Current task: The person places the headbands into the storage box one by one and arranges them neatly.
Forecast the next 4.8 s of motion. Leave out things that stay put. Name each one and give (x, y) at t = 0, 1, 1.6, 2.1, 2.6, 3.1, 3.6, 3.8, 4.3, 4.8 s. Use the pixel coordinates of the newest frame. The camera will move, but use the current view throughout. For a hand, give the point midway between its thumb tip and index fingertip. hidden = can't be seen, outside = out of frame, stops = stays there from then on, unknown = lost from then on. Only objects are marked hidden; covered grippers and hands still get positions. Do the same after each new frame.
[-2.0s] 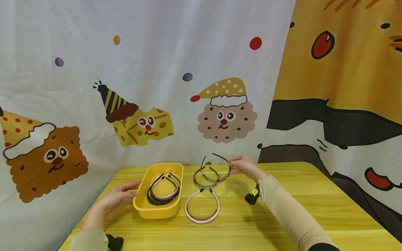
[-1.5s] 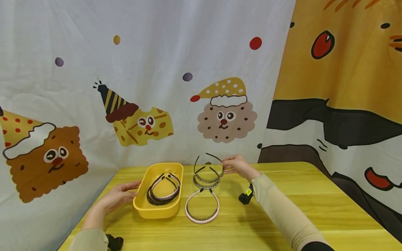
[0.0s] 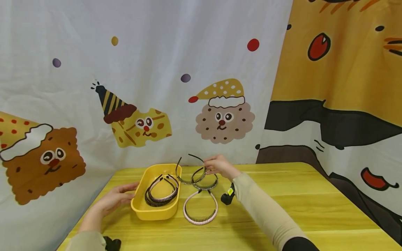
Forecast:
black toothed headband with pale beads: (190, 182) (176, 180) (167, 182) (163, 185) (162, 187) (161, 189) stops
right hand: (204, 164) (190, 162) (182, 164) (178, 166) (176, 169) (174, 173) (174, 175) (174, 176) (177, 174) (191, 171)

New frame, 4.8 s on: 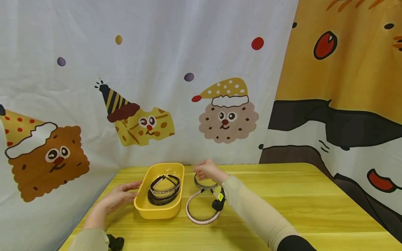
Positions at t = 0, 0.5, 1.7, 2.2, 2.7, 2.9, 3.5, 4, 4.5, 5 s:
pink toothed headband: (203, 222) (203, 222) (203, 222) (203, 222) (202, 222) (203, 222) (211, 219) (214, 219) stops
right hand: (194, 171) (209, 178) (220, 201) (218, 203) (216, 205) (216, 206) (225, 204) (227, 200) (229, 200) (229, 197)

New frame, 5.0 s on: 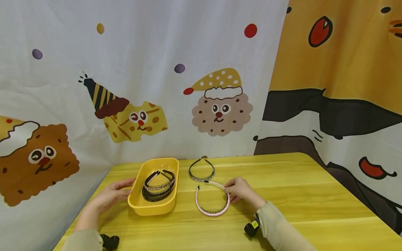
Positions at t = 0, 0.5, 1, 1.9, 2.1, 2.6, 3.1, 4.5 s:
pink toothed headband: (212, 214) (214, 210) (216, 203) (217, 195) (217, 194) (217, 192) (215, 192) (207, 190)
right hand: (225, 191) (228, 187) (231, 181) (232, 174) (231, 173) (231, 172) (228, 171) (222, 169)

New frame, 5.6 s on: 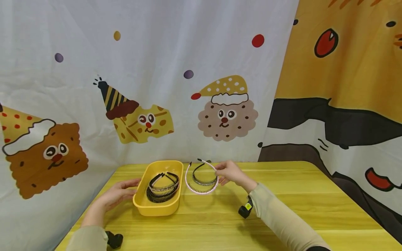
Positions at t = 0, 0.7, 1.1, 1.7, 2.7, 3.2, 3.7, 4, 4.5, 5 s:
pink toothed headband: (202, 192) (197, 189) (191, 186) (185, 181) (177, 176) (173, 176) (169, 177) (166, 180) (165, 180) (164, 183)
right hand: (215, 172) (211, 169) (205, 166) (199, 162) (191, 159) (187, 160) (182, 161) (180, 163) (178, 166) (177, 170)

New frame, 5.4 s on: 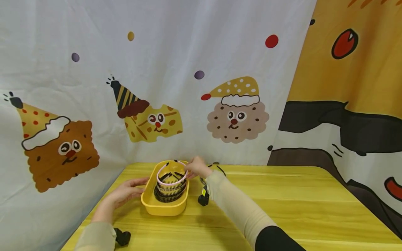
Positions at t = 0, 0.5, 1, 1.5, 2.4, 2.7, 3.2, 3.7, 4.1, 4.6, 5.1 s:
black toothed headband with silver beads: (203, 183) (203, 183) (203, 183) (203, 183) (203, 183) (203, 183) (203, 183) (203, 183) (203, 183) (218, 189) (217, 188)
right hand: (185, 172) (185, 172) (184, 173) (186, 170) (200, 162) (207, 162) (218, 163) (226, 169) (227, 174) (224, 177) (222, 179)

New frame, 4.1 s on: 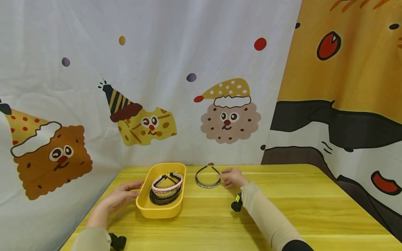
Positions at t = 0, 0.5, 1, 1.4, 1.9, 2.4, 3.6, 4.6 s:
black toothed headband with silver beads: (208, 187) (209, 185) (208, 185) (206, 185) (209, 184) (210, 188) (221, 182) (225, 181)
right hand: (221, 174) (219, 177) (217, 179) (217, 179) (220, 180) (225, 181) (232, 172) (237, 171)

